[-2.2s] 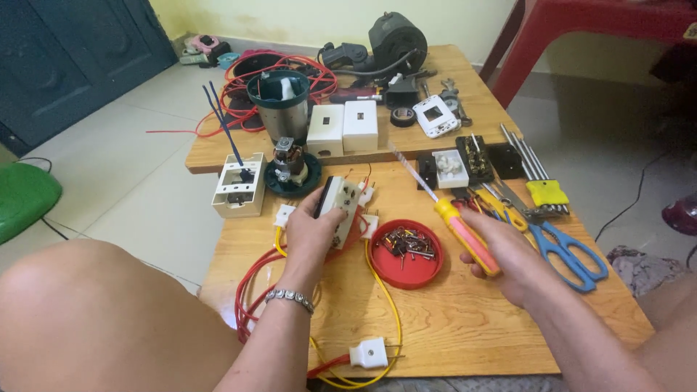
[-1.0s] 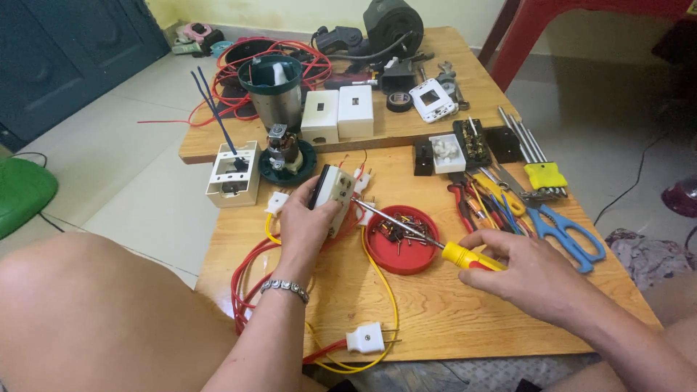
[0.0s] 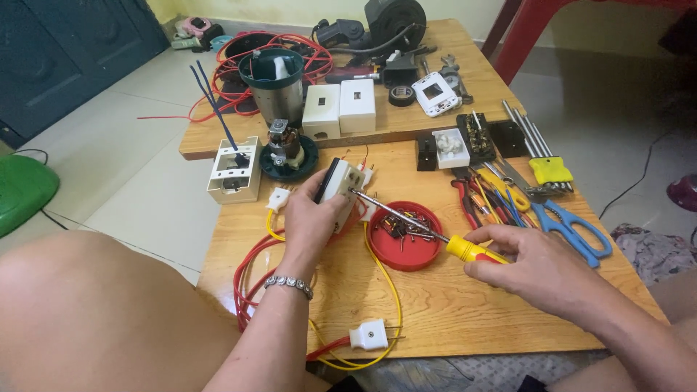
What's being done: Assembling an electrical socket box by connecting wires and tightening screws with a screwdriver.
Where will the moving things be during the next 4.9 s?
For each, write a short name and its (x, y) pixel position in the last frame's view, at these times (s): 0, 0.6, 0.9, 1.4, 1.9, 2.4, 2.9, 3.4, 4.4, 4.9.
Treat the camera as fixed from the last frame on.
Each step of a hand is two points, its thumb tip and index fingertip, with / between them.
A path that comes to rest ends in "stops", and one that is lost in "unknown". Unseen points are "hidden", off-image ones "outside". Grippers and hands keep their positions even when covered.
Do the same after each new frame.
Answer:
white and black socket box: (341, 189) (340, 188) (338, 185) (338, 176) (338, 172) (340, 172) (338, 175) (336, 171) (328, 163) (328, 161)
yellow and red screwdriver: (455, 245) (456, 242) (454, 248) (443, 252) (439, 254) (435, 265) (430, 261) (426, 260) (419, 254) (417, 251)
left hand: (342, 201)/(327, 173) (340, 203)/(328, 175) (339, 201)/(330, 173) (334, 196)/(329, 163) (334, 192)/(331, 160) (338, 193)/(333, 156) (344, 198)/(331, 168) (339, 189)/(329, 164) (333, 181)/(320, 152) (335, 181)/(320, 151)
right hand: (471, 270)/(471, 250) (476, 275)/(483, 249) (474, 256)/(470, 280) (480, 249)/(455, 273) (472, 261)/(450, 278) (455, 287)/(450, 288) (441, 297)/(450, 264) (454, 264)/(436, 265) (427, 292)/(435, 255) (452, 262)/(424, 287)

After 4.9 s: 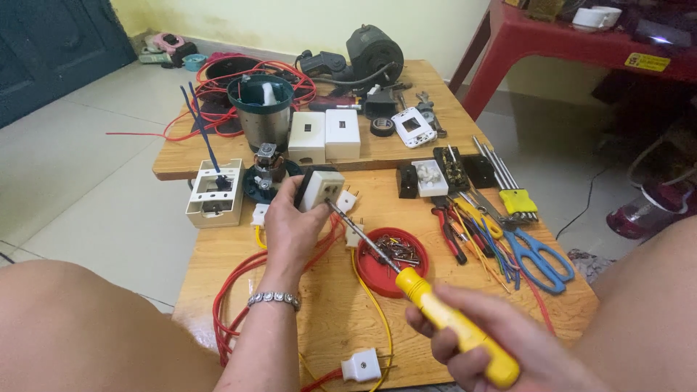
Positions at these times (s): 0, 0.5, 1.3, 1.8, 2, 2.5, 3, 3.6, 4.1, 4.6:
right hand: (443, 292)/(417, 316) (425, 303)/(414, 289) (446, 291)/(421, 329) (432, 295)/(427, 294) (452, 287)/(417, 302) (432, 290)/(421, 289) (422, 310)/(410, 300) (413, 323)/(415, 290) (428, 295)/(398, 310) (422, 301)/(414, 296)

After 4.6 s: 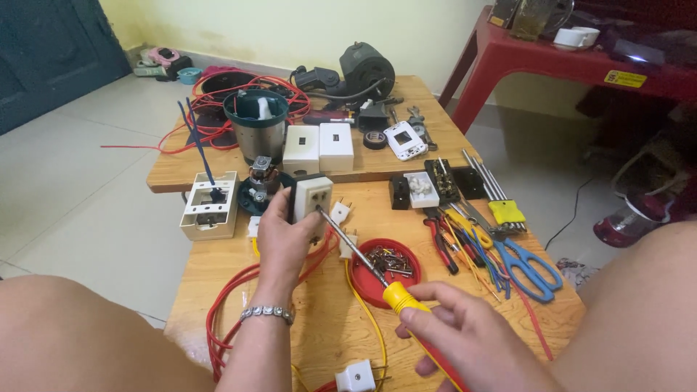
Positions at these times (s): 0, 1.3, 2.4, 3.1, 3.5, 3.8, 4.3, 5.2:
white and black socket box: (311, 199) (308, 196) (314, 199) (319, 200) (315, 197) (316, 198) (312, 195) (334, 206)
yellow and red screwdriver: (395, 294) (396, 284) (396, 296) (400, 305) (393, 298) (401, 286) (403, 280) (396, 223)
left hand: (316, 217)/(304, 188) (314, 217)/(302, 189) (320, 220)/(309, 192) (324, 220)/(315, 190) (319, 218)/(312, 191) (320, 218)/(311, 188) (318, 211)/(307, 185) (339, 195)/(309, 198)
right hand: (411, 312)/(403, 307) (417, 314)/(404, 305) (398, 342)/(403, 300) (399, 346)/(400, 291) (397, 325)/(383, 296) (423, 291)/(410, 314) (431, 277)/(411, 290) (362, 226)/(383, 221)

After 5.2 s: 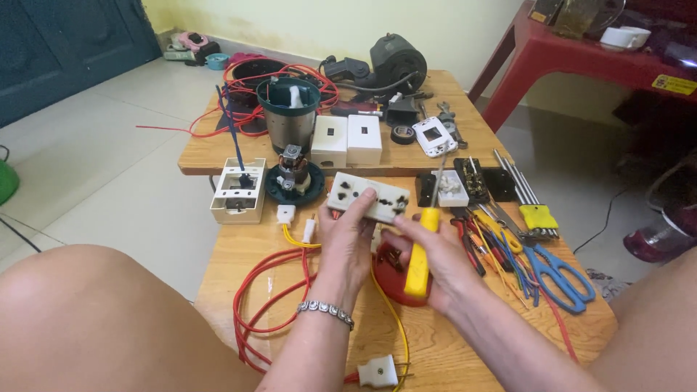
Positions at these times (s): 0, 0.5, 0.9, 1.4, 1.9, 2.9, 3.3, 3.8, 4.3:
white and black socket box: (368, 199) (404, 210) (394, 235) (357, 213) (348, 205) (352, 198) stops
yellow and red screwdriver: (430, 220) (470, 197) (446, 204) (443, 245) (452, 302) (450, 302) (451, 301) (449, 300) (443, 299)
left hand: (376, 188)/(342, 190) (413, 213)/(363, 202) (411, 244)/(392, 202) (368, 213)/(352, 193) (360, 208)/(343, 185) (362, 211)/(353, 184) (365, 212)/(353, 184) (365, 209)/(354, 185) (360, 208)/(350, 183)
right hand: (396, 221)/(415, 217) (436, 201)/(453, 191) (415, 221)/(428, 199) (437, 283)/(440, 245) (459, 336)/(461, 299) (478, 314)/(459, 298) (461, 336)/(459, 308) (465, 330)/(456, 310) (458, 326)/(454, 316)

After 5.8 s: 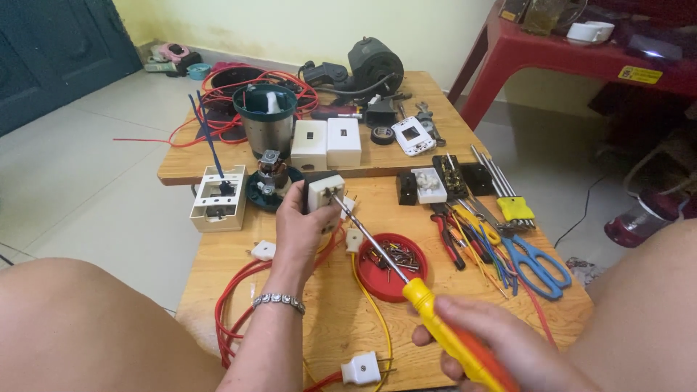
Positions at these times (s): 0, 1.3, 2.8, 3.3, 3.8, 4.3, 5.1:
right hand: (448, 301)/(419, 312) (428, 317)/(432, 301) (452, 294)/(418, 329) (422, 336)/(432, 289) (451, 298)/(419, 312) (433, 302)/(415, 308) (452, 292)/(415, 317)

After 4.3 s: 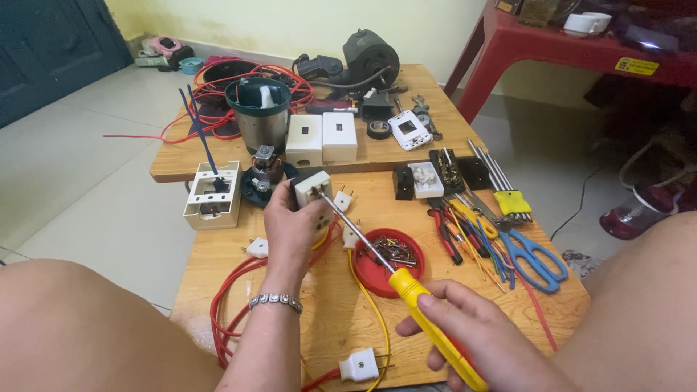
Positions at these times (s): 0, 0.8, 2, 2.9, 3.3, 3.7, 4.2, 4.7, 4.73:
right hand: (428, 296)/(410, 302) (447, 285)/(410, 311) (423, 309)/(418, 289) (447, 286)/(428, 313) (430, 298)/(411, 296) (442, 289)/(418, 332) (443, 295)/(410, 330) (434, 310)/(389, 314) (437, 306)/(390, 312)

